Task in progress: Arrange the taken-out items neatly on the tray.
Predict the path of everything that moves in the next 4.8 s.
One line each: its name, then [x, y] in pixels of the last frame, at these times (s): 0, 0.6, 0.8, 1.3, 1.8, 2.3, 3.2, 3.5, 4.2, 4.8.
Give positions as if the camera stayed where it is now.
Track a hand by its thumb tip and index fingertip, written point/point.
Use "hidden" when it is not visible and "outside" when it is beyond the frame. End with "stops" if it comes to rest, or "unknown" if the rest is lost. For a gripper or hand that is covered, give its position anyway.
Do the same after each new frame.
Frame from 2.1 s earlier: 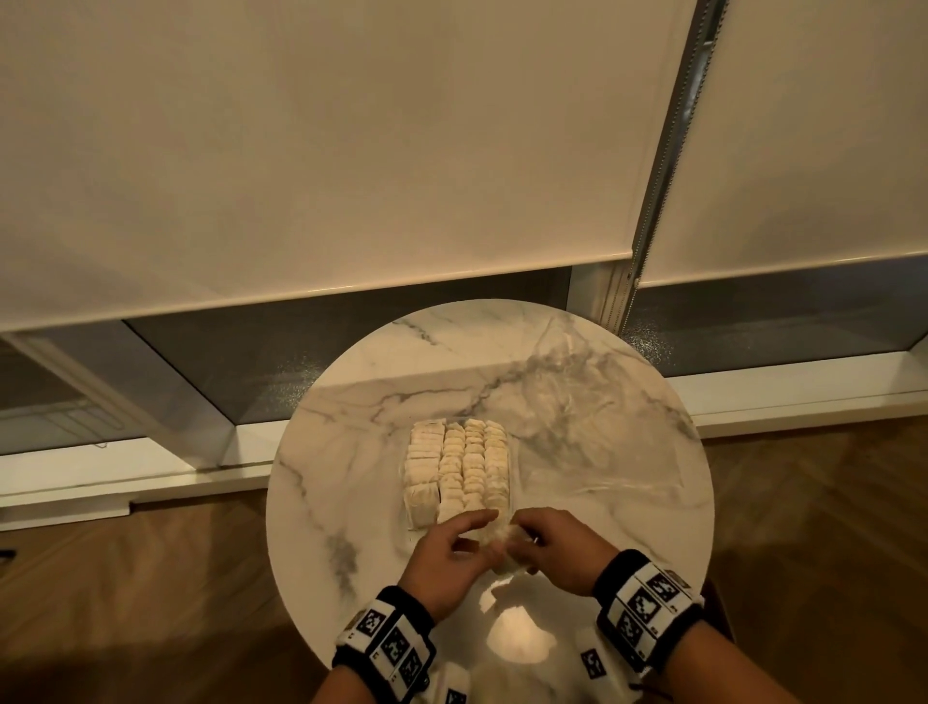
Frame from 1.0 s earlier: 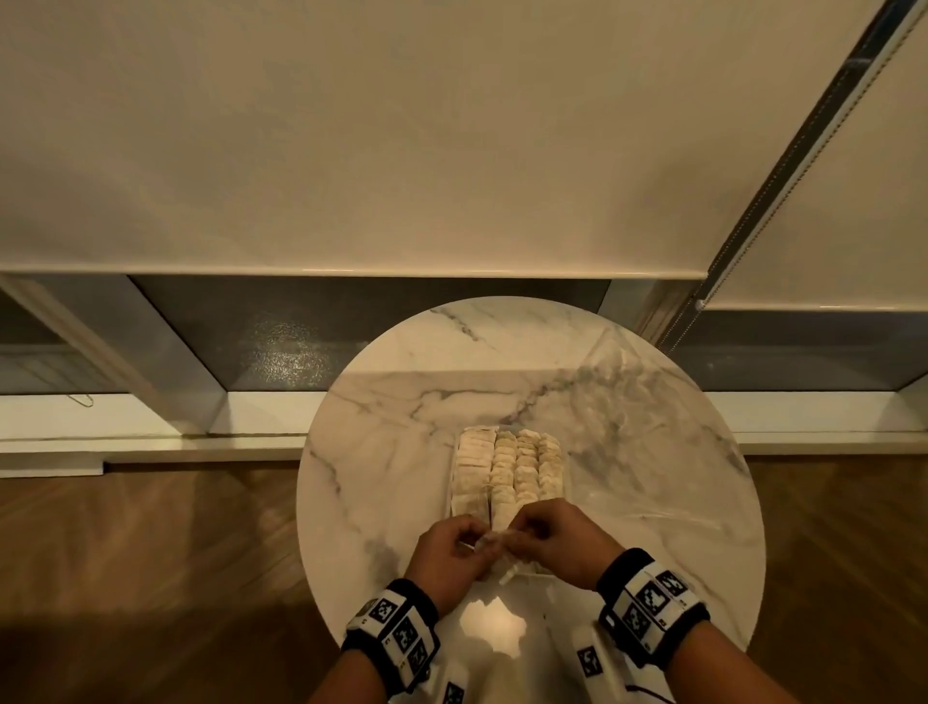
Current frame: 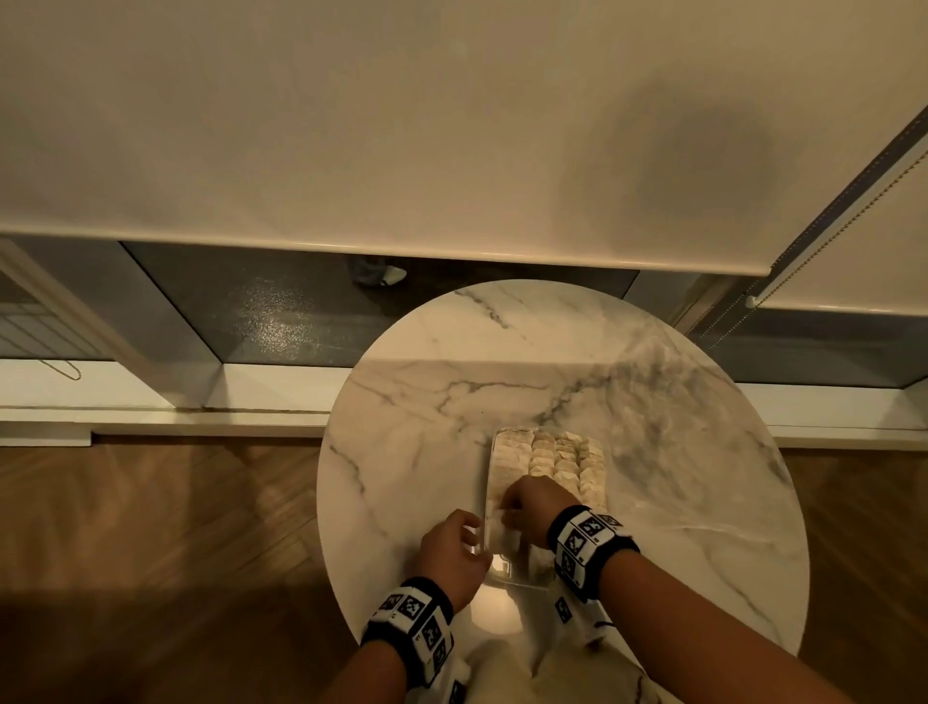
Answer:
left hand: [488, 551]/[481, 523] [529, 563]/[513, 538] [530, 553]/[521, 530] [517, 534]/[519, 505] [531, 525]/[534, 469] [512, 534]/[525, 449] [519, 533]/[525, 434] [518, 542]/[524, 441] [519, 536]/[517, 448] [510, 561]/[515, 466]
right hand: [505, 515]/[501, 504] [540, 556]/[530, 550] [558, 552]/[546, 538] [593, 560]/[627, 500] [597, 566]/[633, 502] stops

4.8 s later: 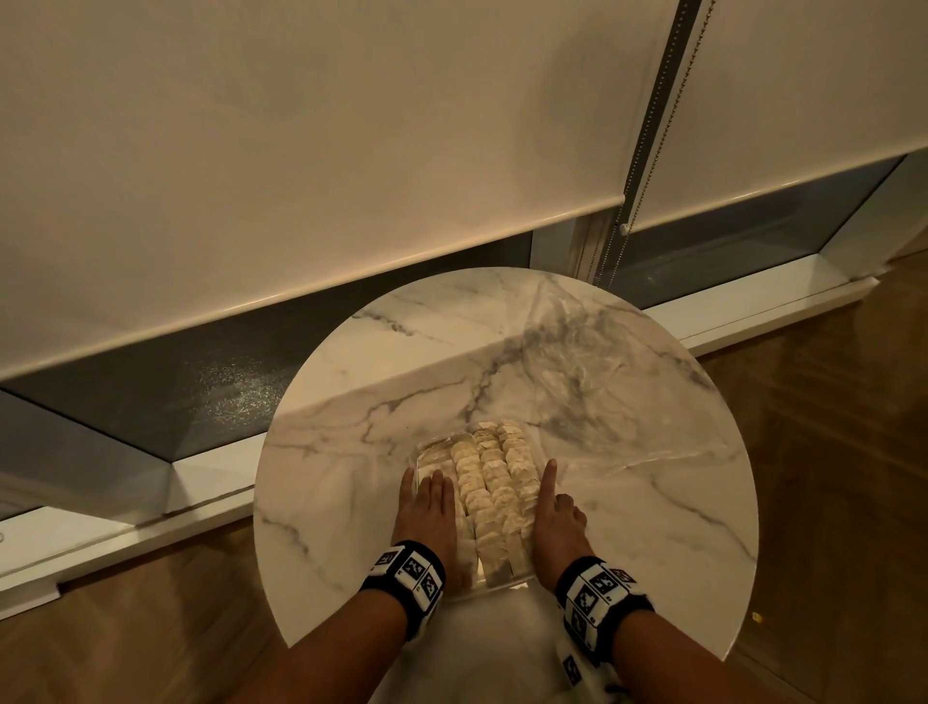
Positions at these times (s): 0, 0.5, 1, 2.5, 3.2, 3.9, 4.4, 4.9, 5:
left hand: [466, 566]/[445, 471] [467, 548]/[437, 442] [469, 555]/[441, 444] [447, 546]/[448, 530] [463, 544]/[440, 457] [489, 496]/[467, 439] [496, 539]/[465, 447] [498, 539]/[463, 444] [497, 529]/[461, 435]

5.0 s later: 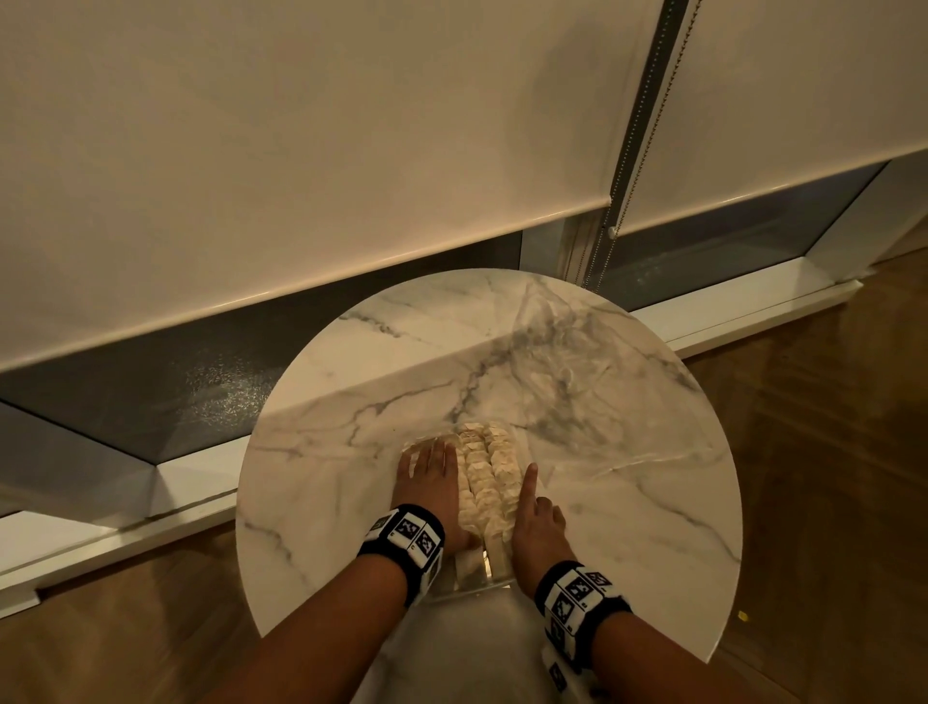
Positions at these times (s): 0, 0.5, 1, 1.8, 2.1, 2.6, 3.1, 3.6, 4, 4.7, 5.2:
left hand: [483, 533]/[447, 438] [479, 549]/[459, 438] [484, 554]/[456, 443] [502, 540]/[477, 434] [498, 543]/[476, 434] [501, 548]/[474, 437] [515, 531]/[481, 432] [507, 527]/[485, 433] [504, 528]/[486, 435] [438, 553]/[426, 468] [426, 579]/[417, 472]
right hand: [531, 545]/[546, 467] [529, 544]/[542, 469] [525, 543]/[543, 472] [523, 546]/[540, 470] [523, 549]/[536, 471] [523, 551]/[537, 473] [515, 557]/[530, 472] [520, 558]/[517, 471] [517, 559]/[517, 470] [481, 552]/[469, 464] [497, 562]/[476, 466]

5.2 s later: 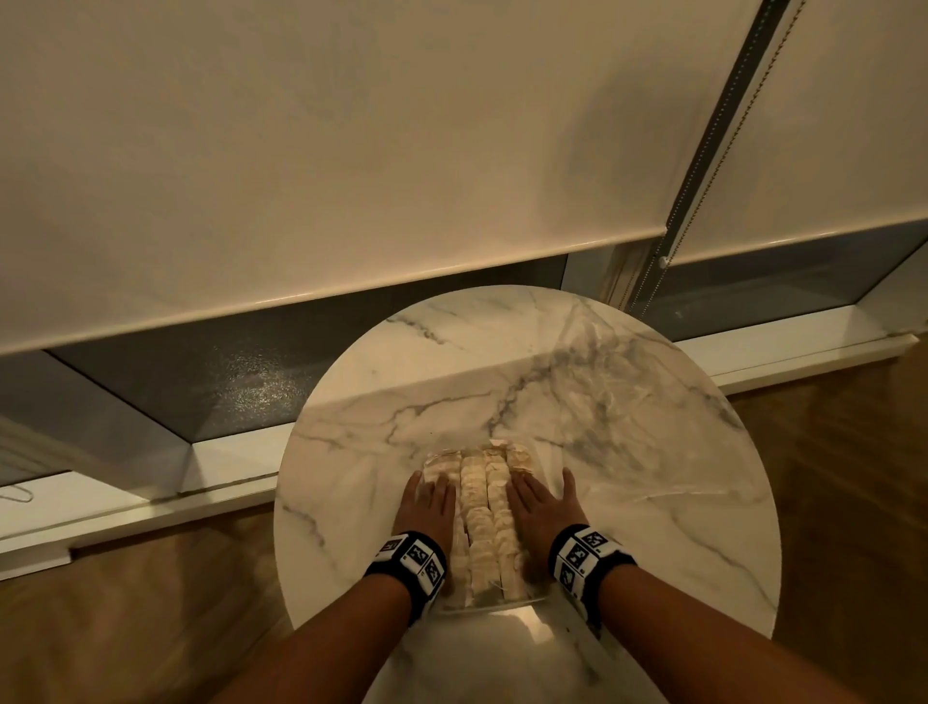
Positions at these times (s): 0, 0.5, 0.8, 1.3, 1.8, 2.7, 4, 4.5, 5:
left hand: [453, 583]/[452, 476] [496, 584]/[474, 463] [494, 587]/[474, 467] [466, 559]/[453, 478] [504, 622]/[489, 592] [503, 616]/[491, 593] [454, 600]/[446, 557] [459, 600]/[421, 521] [458, 600]/[421, 519]
right hand: [525, 575]/[511, 478] [516, 569]/[506, 454] [527, 565]/[509, 456] [522, 563]/[509, 465] [515, 606]/[535, 613] [524, 585]/[540, 589] [453, 588]/[454, 574] [450, 544]/[434, 500] [436, 511]/[431, 464]

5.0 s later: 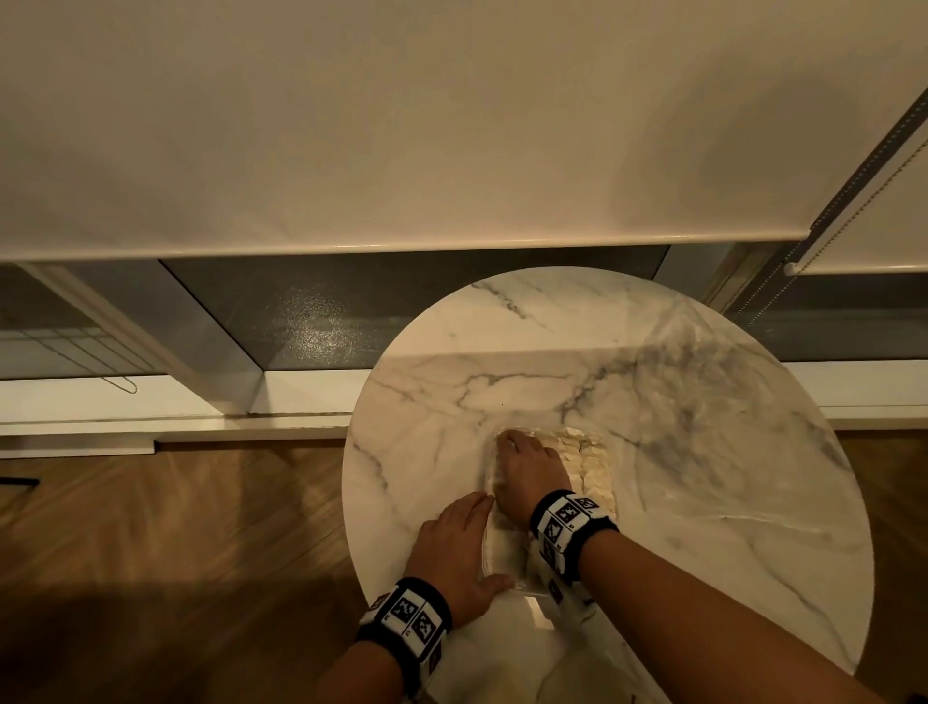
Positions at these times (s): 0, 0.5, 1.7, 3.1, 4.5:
left hand: [516, 570]/[489, 484] [515, 570]/[490, 483] [516, 574]/[491, 486] [551, 563]/[553, 495] [575, 573]/[572, 485]
right hand: [501, 481]/[502, 434] [499, 476]/[504, 429] [541, 468]/[565, 431] [597, 541]/[595, 511] [592, 565]/[597, 496]

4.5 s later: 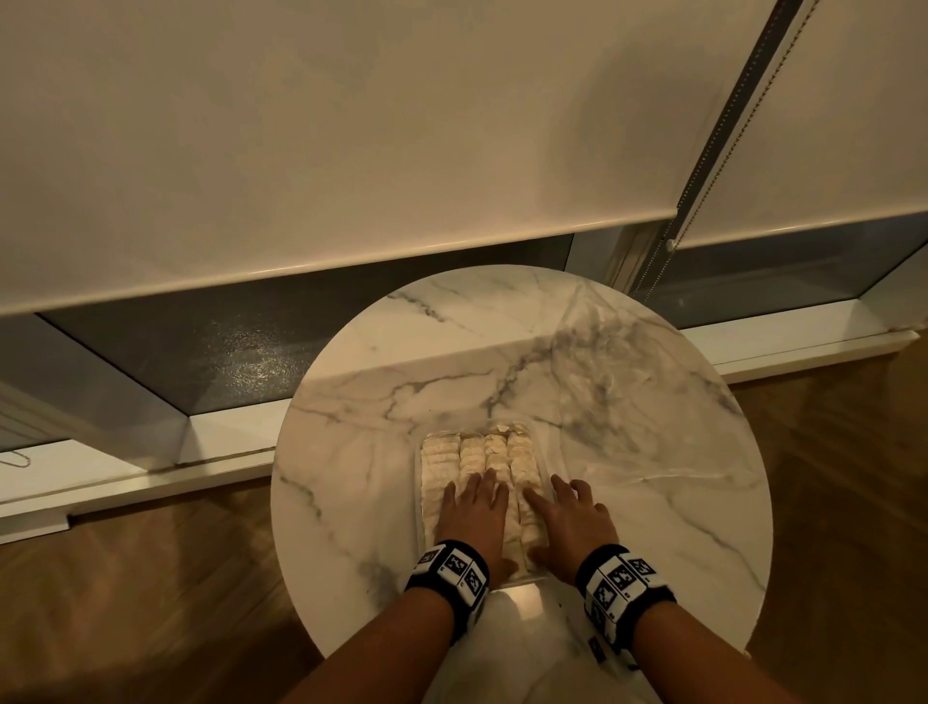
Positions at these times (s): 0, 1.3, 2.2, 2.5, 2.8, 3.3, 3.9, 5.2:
left hand: [515, 561]/[503, 477] [504, 543]/[500, 457] [475, 539]/[468, 466] [485, 560]/[477, 482] [489, 561]/[475, 481] [478, 552]/[469, 533] [484, 546]/[480, 514] [515, 563]/[490, 569]
right hand: [529, 550]/[526, 483] [513, 508]/[509, 441] [506, 547]/[501, 499] [503, 568]/[498, 508] [499, 549]/[493, 491] [525, 558]/[533, 554] [523, 537]/[526, 523] [521, 568]/[537, 576]

